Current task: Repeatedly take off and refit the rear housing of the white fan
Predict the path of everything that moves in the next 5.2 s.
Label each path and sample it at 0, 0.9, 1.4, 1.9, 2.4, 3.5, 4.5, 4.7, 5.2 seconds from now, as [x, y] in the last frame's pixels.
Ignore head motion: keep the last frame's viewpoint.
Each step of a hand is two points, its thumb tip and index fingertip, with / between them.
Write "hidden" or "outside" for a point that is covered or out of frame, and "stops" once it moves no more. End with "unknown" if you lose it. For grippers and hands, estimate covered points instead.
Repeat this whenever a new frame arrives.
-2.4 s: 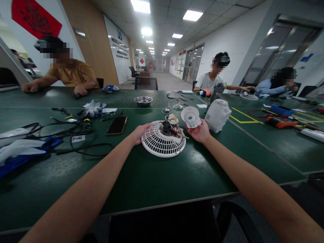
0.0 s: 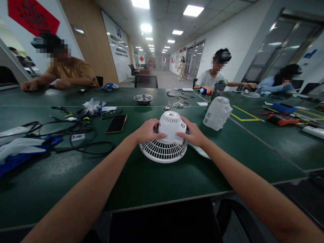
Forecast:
white fan grille with motor: [164, 146] [164, 148] [166, 143] [168, 145] [168, 145] [167, 131] [169, 126] stops
white vented rear housing: [172, 126] [172, 127] [172, 124] [171, 125] [170, 126] [180, 117] [197, 115] [198, 120] [200, 121]
left hand: [165, 137]/[164, 127] [167, 137]/[167, 124] [164, 130]/[163, 114] [169, 141]/[165, 110] [169, 140]/[167, 114] [147, 114]/[152, 116] [159, 124]/[156, 125] stops
right hand: [177, 134]/[176, 116] [175, 138]/[176, 115] [174, 135]/[178, 111] [177, 138]/[176, 115] [178, 140]/[175, 116] [180, 128]/[188, 109] [193, 122]/[200, 110] [197, 123]/[200, 113] [212, 119]/[227, 111]

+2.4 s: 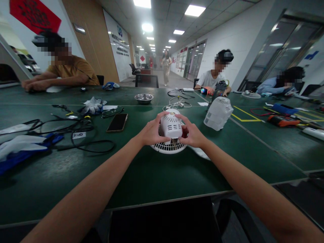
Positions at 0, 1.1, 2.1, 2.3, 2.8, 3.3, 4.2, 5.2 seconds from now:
white fan grille with motor: [169, 144] [168, 131] [170, 125] stops
white vented rear housing: [171, 126] [181, 117] [198, 115] [199, 120] [200, 120] [200, 120] [200, 120] hidden
stack of white housings: [219, 113] [219, 113] [219, 113] [219, 113] [219, 111] [222, 104] [209, 106] [217, 110]
left hand: [169, 139]/[168, 113] [148, 113]/[153, 115] [159, 124]/[157, 124] stops
right hand: [178, 140]/[176, 116] [181, 127]/[189, 109] [194, 122]/[200, 110] [197, 123]/[201, 113] [213, 119]/[228, 112] [212, 114]/[229, 108] [203, 115]/[215, 110] [217, 110]/[230, 104]

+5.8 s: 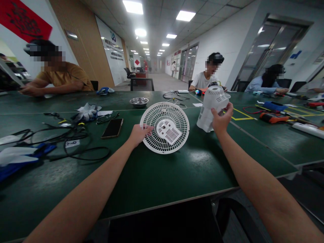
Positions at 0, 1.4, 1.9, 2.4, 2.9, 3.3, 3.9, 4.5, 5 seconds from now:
white fan grille with motor: [165, 128] [164, 128] [166, 122] [159, 138] [160, 138] [161, 137] [160, 137] [161, 140] [160, 143]
white vented rear housing: [217, 99] [181, 120] [181, 120] [181, 120] [181, 121] [183, 120] [181, 115] [167, 121] [167, 125]
left hand: [153, 128]/[152, 127] [153, 128]/[152, 127] [147, 120]/[150, 125] [147, 124]/[151, 125] [148, 125]/[151, 126] [148, 125]/[151, 126] [149, 125]/[151, 126] [150, 123]/[151, 118] [160, 134]/[159, 125]
right hand: [213, 109]/[227, 102] [177, 125]/[171, 132] [179, 120]/[181, 121] [169, 136]/[174, 127] [182, 128]/[185, 114] [187, 119]/[191, 116] [190, 115]/[185, 119] [174, 129]/[180, 114] [172, 136]/[174, 116]

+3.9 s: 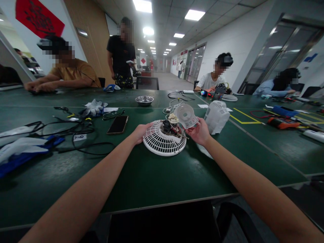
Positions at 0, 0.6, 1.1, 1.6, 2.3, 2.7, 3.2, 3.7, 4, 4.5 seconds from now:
white fan grille with motor: [165, 137] [165, 140] [165, 143] [165, 145] [165, 146] [165, 145] [169, 145] stops
white vented rear housing: [186, 116] [173, 121] [172, 125] stops
left hand: [153, 124]/[156, 125] [156, 122]/[156, 118] [164, 134]/[164, 124] [166, 136]/[163, 129] [167, 136]/[164, 128] [166, 136]/[163, 128] [169, 142]/[165, 112] [170, 141]/[168, 113] stops
right hand: [196, 117]/[191, 120] [180, 130]/[186, 114] [177, 136]/[180, 117] [177, 136]/[179, 117] [177, 137]/[178, 117] [176, 137]/[178, 116] [177, 139]/[178, 116] stops

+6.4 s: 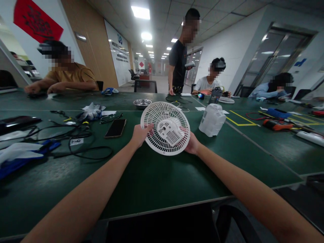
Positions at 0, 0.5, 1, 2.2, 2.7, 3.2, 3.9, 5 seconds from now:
white vented rear housing: [178, 133] [186, 121] [193, 127] [193, 127] hidden hidden hidden hidden
stack of white housings: [212, 120] [212, 120] [212, 120] [198, 113] [212, 114] [213, 116] [213, 116] [213, 120]
right hand: [180, 127]/[174, 131] [185, 126]/[192, 115] [196, 124]/[200, 114] [193, 120]/[206, 114] [207, 119]/[222, 114] [212, 116]/[225, 111] [214, 115]/[227, 109] [215, 115]/[229, 110]

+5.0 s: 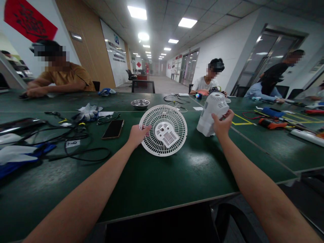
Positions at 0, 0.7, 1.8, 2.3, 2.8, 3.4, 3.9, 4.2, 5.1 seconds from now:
white fan grille with motor: [163, 130] [163, 130] [161, 130] [165, 124] [165, 128] [161, 140] [161, 140] [161, 140] [161, 146]
white vented rear housing: [218, 105] [187, 119] [183, 122] [183, 122] [183, 122] [183, 122] [182, 124] [182, 120] [165, 127]
left hand: [151, 126]/[150, 127] [151, 126]/[150, 127] [151, 127]/[149, 129] [144, 120]/[148, 129] [135, 117]/[149, 127] [150, 127]/[151, 129] [150, 127]/[150, 130] [150, 126]/[150, 123] [161, 138]/[161, 122]
right hand: [213, 115]/[226, 109] [185, 125]/[193, 119] [175, 130]/[170, 133] unknown

